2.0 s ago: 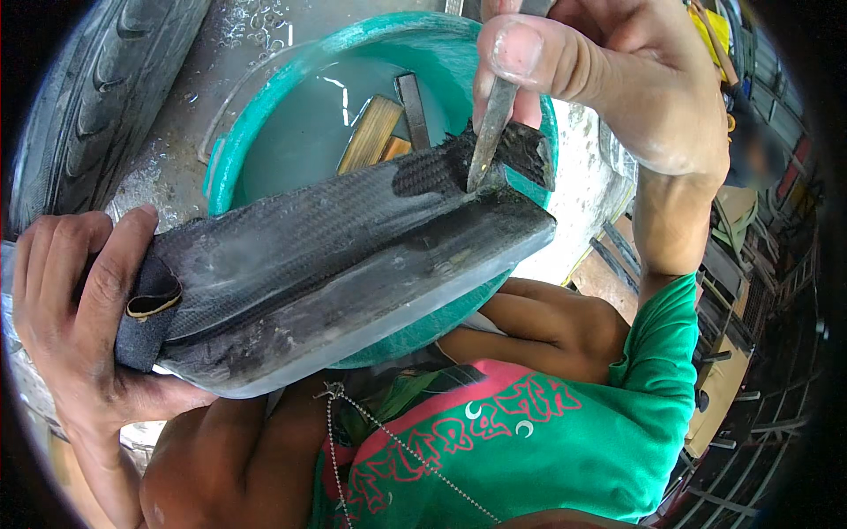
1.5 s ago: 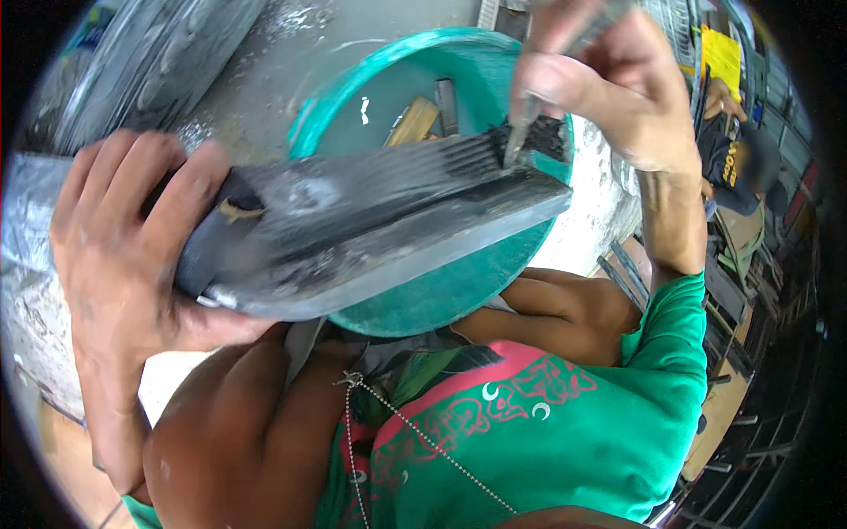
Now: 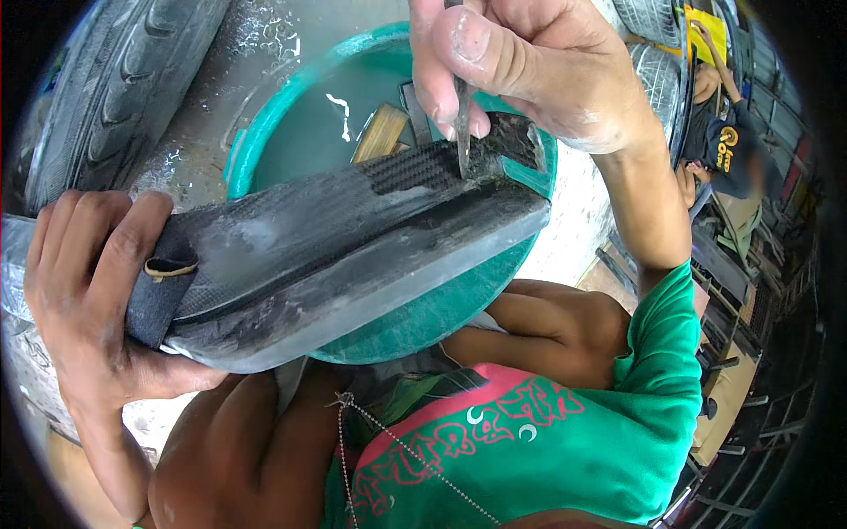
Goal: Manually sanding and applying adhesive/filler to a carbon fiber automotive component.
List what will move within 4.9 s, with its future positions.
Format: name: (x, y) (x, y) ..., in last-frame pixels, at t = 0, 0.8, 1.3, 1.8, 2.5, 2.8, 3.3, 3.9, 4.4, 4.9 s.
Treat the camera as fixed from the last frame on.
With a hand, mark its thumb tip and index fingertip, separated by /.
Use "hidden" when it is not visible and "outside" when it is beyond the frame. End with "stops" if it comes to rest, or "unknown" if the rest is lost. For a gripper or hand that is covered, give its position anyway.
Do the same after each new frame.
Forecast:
long carbon fiber car part: (347, 251) (354, 263) (343, 249) (349, 247) (354, 261) (365, 274) (366, 266) stops
thin metal scraper blade: (462, 82) (460, 71) (456, 90) (477, 64) (653, 44) (640, 187) (584, 216) (658, 185) (635, 178) (642, 162)
rolled black sandpaper: (159, 284) (166, 288) (191, 268) (199, 265) (165, 295) (160, 307) (170, 296) stops
left hand: (223, 374)/(142, 210) (216, 352)/(148, 207) (215, 326)/(165, 199) (228, 326)/(174, 197) (228, 374)/(144, 219) (220, 373)/(144, 209) (206, 363)/(152, 205) (202, 366)/(140, 209) (212, 359)/(140, 205) (212, 354)/(142, 211)
right hand: (452, 9)/(420, 18) (462, 108)/(419, 76) (423, 112)/(411, 90) (462, 45)/(444, 49) (653, 72)/(626, 31) (674, 210)/(679, 185) (601, 245)/(617, 230) (628, 169)/(645, 153) (648, 231)/(643, 178) (662, 156)/(673, 129)

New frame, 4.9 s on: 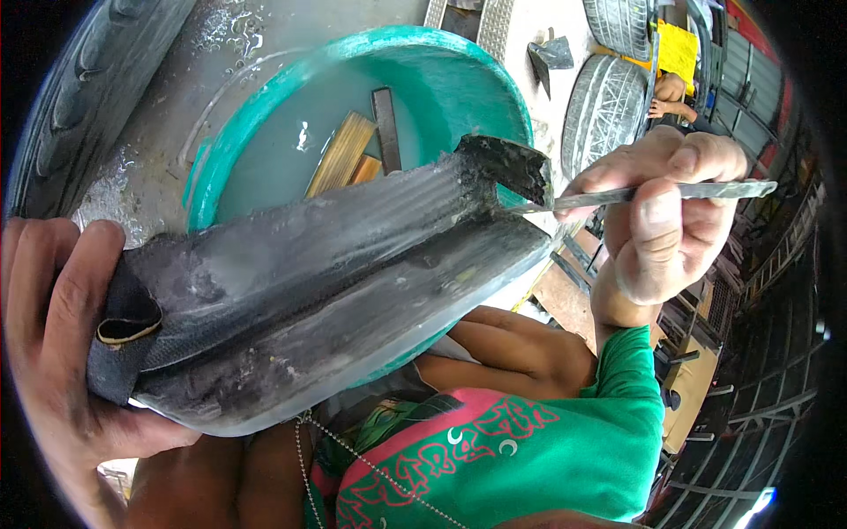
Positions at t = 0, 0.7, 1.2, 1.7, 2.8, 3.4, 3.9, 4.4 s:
long carbon fiber car part: (331, 291) (329, 292) (322, 284) (324, 288) (342, 305) (353, 308) (349, 302) hidden
thin metal scraper blade: (642, 194) (608, 287) (662, 165) (658, 154) (694, 139) (671, 299) (650, 204) (616, 180)
rolled black sandpaper: (123, 333) (127, 338) (132, 319) (140, 322) (160, 341) (171, 346) (151, 346) hidden
left hand: (176, 396)/(87, 236) (188, 421)/(88, 237) (192, 417)/(98, 229) (203, 411)/(101, 233) (216, 431)/(113, 235) (202, 439)/(105, 238) (190, 427)/(90, 242) unknown
right hand: (665, 192)/(674, 163) (634, 201)/(679, 197) (604, 113)/(688, 81) (525, 172)/(622, 135) (638, 154)/(706, 84) (639, 350)/(693, 333) (643, 237)/(684, 197) (654, 205)/(666, 162)

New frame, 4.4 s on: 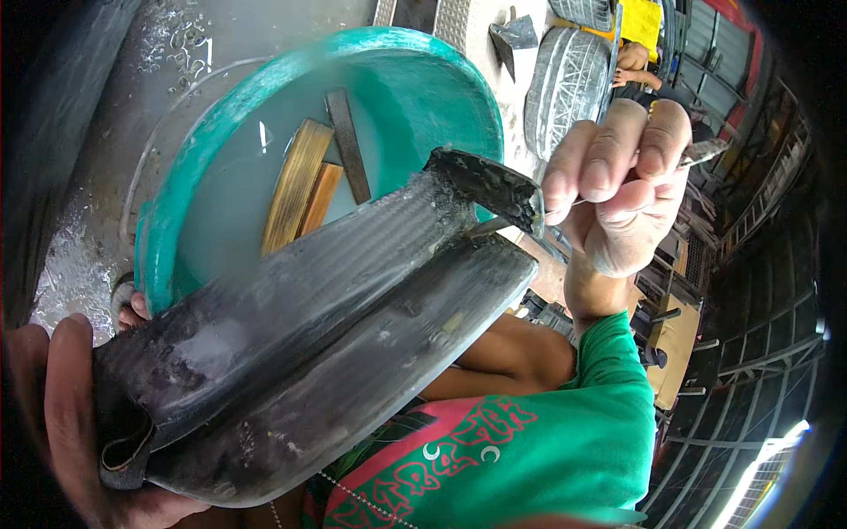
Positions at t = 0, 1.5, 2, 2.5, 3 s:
long carbon fiber car part: hidden (287, 357) (299, 341) (287, 345) (284, 348)
thin metal scraper blade: (602, 189) hidden (641, 89) (560, 363) (513, 369)
rolled black sandpaper: hidden (133, 376) (167, 364) (126, 394) (138, 379)
right hand: (644, 218)/(656, 169) (516, 285)/(473, 174) (693, 109)/(617, 62) (530, 394)/(537, 400) (490, 327)/(496, 358)

